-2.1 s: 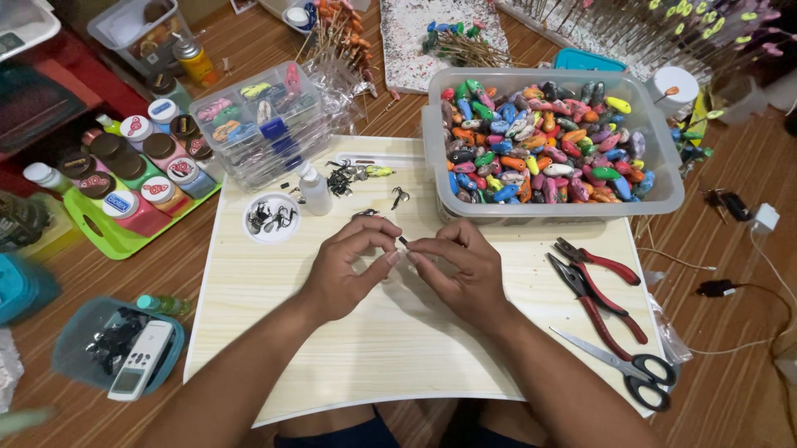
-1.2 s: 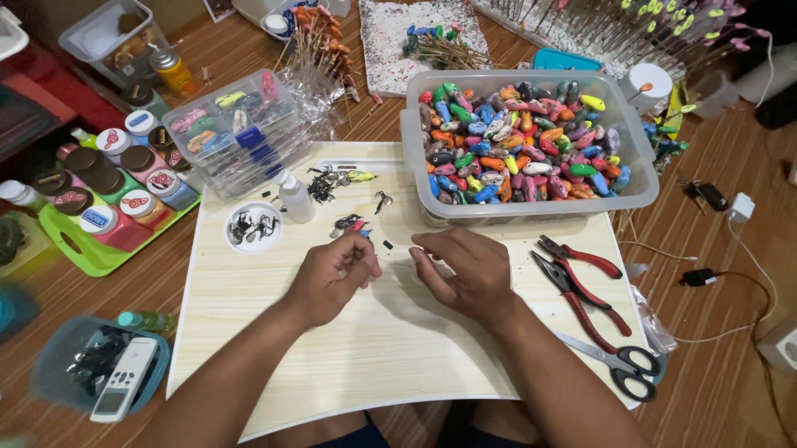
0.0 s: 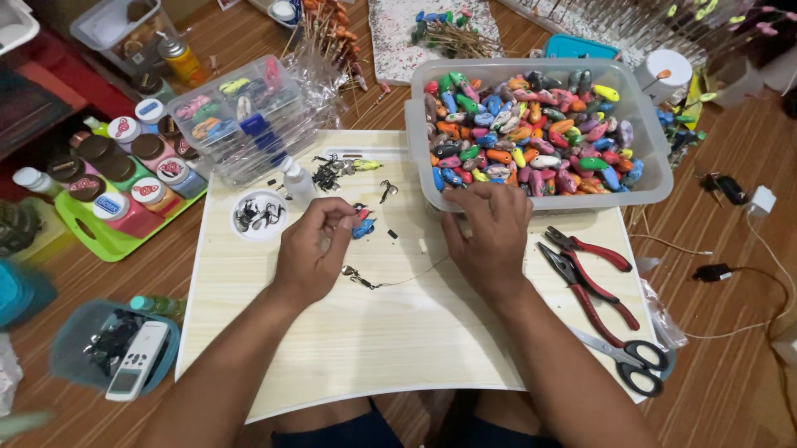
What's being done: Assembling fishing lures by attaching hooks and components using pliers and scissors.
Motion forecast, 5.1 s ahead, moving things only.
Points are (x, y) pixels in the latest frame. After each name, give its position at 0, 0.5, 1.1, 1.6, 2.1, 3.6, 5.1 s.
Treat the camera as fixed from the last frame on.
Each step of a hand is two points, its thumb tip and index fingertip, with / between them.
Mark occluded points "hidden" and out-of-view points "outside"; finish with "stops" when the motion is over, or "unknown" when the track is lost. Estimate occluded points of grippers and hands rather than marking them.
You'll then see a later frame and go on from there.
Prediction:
green lure body: (593, 163) (593, 163) (591, 171) (459, 227) (409, 251) hidden (405, 257)
left hand: (350, 220)/(354, 214) (373, 233)/(372, 219) (378, 238)/(378, 223) (393, 249)/(395, 225) (395, 261)/(406, 240) stops
right hand: (445, 203)/(443, 194) (533, 180)/(549, 172) (573, 168)/(593, 167) (454, 232)/(451, 210) (415, 262)/(417, 258) (401, 266)/(388, 246) (404, 268)/(426, 267)

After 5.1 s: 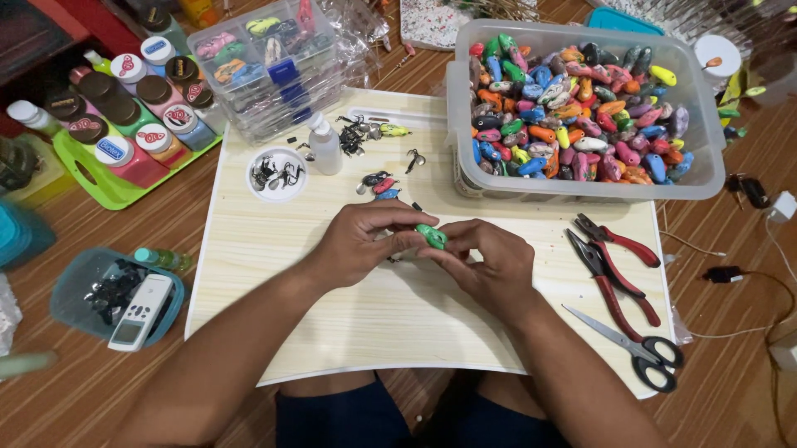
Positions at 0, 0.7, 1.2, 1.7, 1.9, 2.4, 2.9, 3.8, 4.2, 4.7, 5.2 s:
left hand: (421, 241)/(431, 223) (422, 244)/(428, 226) (422, 237)/(425, 219) (421, 244)/(430, 233) (422, 244)/(428, 231) (421, 242)/(428, 237) (424, 241)/(415, 229) (431, 271)/(428, 221) (428, 259)/(434, 245) (420, 239)/(429, 217) (420, 243)/(426, 221)
right hand: (429, 247)/(453, 248) (433, 243)/(445, 239) (432, 242)/(447, 212) (434, 245)/(448, 239) (432, 244)/(442, 221) (432, 248)/(434, 252) (432, 247)/(429, 234) (435, 238)/(432, 241) (427, 251)/(450, 263) (432, 241)/(441, 242) (428, 242)/(441, 220)

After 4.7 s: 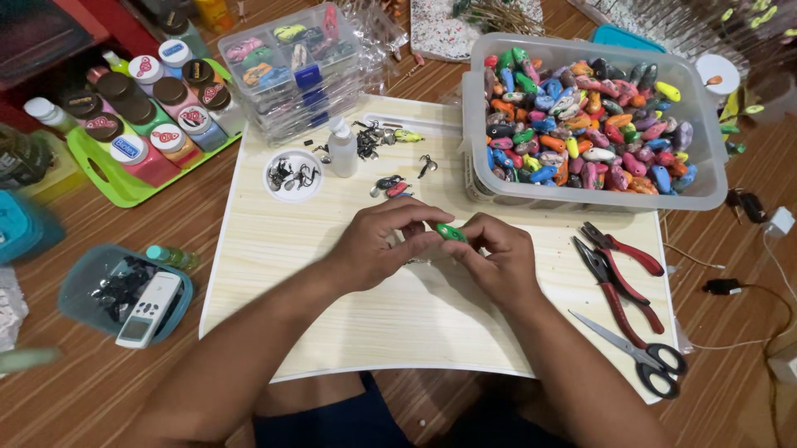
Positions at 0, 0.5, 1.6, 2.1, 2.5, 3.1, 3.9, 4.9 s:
green lure body: (450, 233) (444, 235) (441, 236) (438, 239) (447, 243) (479, 270) (606, 336) (499, 256)
black-handled scissors: (639, 355) (639, 355) (639, 355) (639, 355) (639, 355) (639, 355) (622, 342) (579, 290)
left hand: (437, 239)/(446, 219) (436, 244)/(442, 223) (443, 253)/(450, 227) (443, 253)/(446, 236) (447, 253)/(451, 234) (483, 279)/(488, 262) (603, 349)/(611, 333) (503, 268)/(505, 245)
right hand: (445, 243)/(454, 244) (443, 244)/(457, 223) (453, 242)/(461, 234) (460, 243)/(463, 237) (480, 249)/(478, 237) (558, 303)/(561, 292) (655, 376)/(664, 359) (581, 320)/(604, 310)

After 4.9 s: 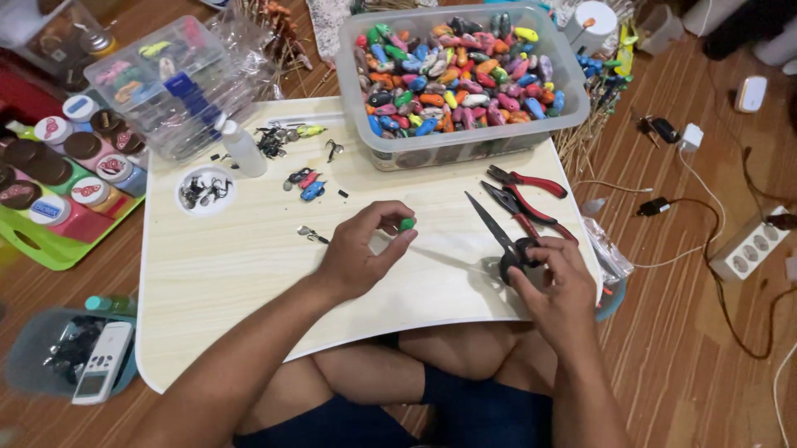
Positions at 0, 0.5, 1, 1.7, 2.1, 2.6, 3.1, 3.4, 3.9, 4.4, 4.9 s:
green lure body: (406, 224) (312, 156) (331, 165) (340, 173) (335, 170) (336, 171) (335, 172) (339, 179) (334, 180) (340, 188) (331, 178)
black-handled scissors: (506, 244) (382, 194) (382, 179) (370, 180) (372, 180) (371, 178) (374, 179) (369, 185) (365, 182) (359, 184) (376, 168)
left hand: (411, 234)/(410, 213) (314, 164)/(312, 141) (329, 169)/(335, 149) (336, 174)/(340, 151) (327, 169)/(334, 149) (326, 171)/(336, 151) (324, 172)/(335, 151) (328, 177)/(336, 152) (329, 181)/(330, 162) (328, 180)/(325, 165) (324, 174)/(324, 161)
right hand: (508, 270)/(525, 256) (378, 229)/(387, 221) (367, 212)/(375, 217) (369, 213)/(392, 198) (375, 208)/(399, 204) (376, 213)/(398, 194) (379, 206)/(403, 201) (370, 219)/(398, 196) (374, 209)/(398, 200) (370, 218)/(397, 200) (385, 201)/(410, 193)

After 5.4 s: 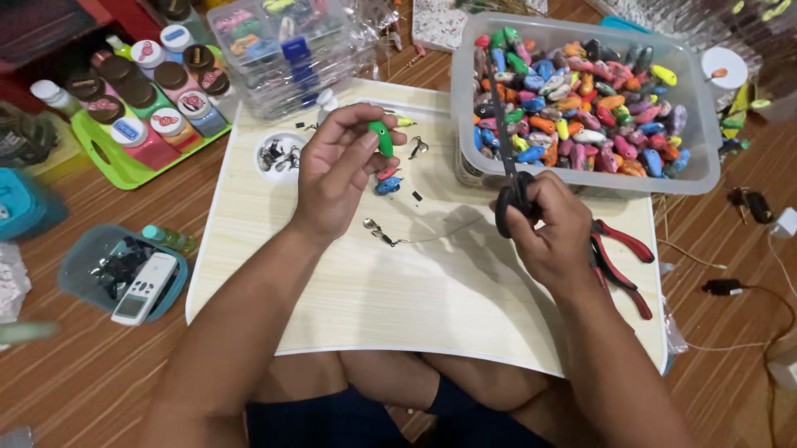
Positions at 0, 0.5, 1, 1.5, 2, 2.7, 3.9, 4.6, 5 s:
green lure body: (381, 137) (382, 140) (422, 177) (426, 180) (419, 178) (415, 174) (419, 198) stops
black-handled scissors: (508, 168) (476, 179) (478, 179) (481, 179) (473, 177) (462, 191) (449, 213) stops
left hand: (370, 135)/(377, 109) (372, 140)/(382, 116) (421, 181)/(430, 162) (424, 185)/(435, 168) (416, 177)/(427, 161) (405, 170)/(419, 150) (413, 202)/(414, 174) stops
right hand: (499, 202)/(523, 212) (477, 213)/(498, 217) (474, 219)/(498, 221) (475, 221)/(496, 221) (472, 218)/(493, 219) (464, 225)/(490, 226) (444, 243)/(480, 222) (448, 246)/(489, 227) (447, 244)/(488, 225)

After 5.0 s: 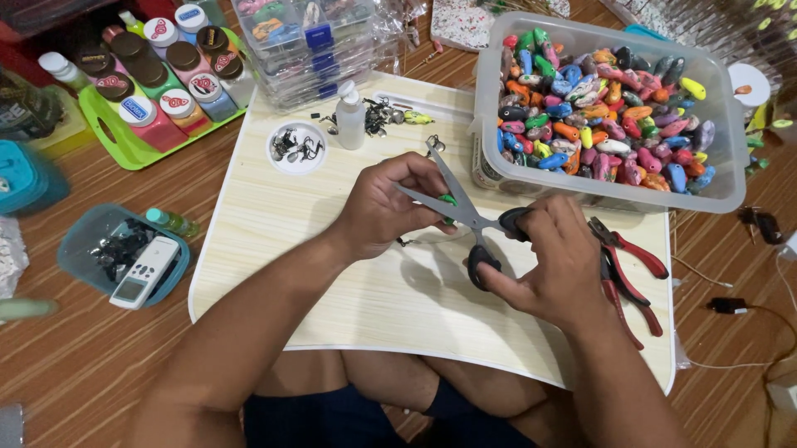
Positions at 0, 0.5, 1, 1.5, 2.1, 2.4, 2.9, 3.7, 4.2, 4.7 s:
green lure body: (447, 207) (446, 207) (444, 211) (452, 208) (451, 210) (451, 209) (448, 208) (458, 195) stops
black-handled scissors: (477, 223) (477, 223) (475, 222) (477, 223) (475, 223) (475, 222) (474, 222) (538, 195) (524, 202) (521, 200)
left hand: (442, 212)/(441, 183) (443, 210)/(436, 182) (440, 208)/(416, 184) (449, 218)/(421, 194) (448, 216)/(416, 195) (447, 216)/(414, 194) (447, 211)/(412, 191) (461, 211)/(461, 178) (466, 204)/(463, 170) (459, 202)/(458, 179)
right hand: (471, 252)/(514, 235) (471, 249)/(515, 239) (469, 250)/(512, 243) (470, 259)/(515, 233) (469, 255)/(511, 241) (468, 254)/(510, 241) (465, 255)/(510, 243) (524, 235)/(524, 233) (516, 243)/(515, 240) (514, 242)/(516, 241)

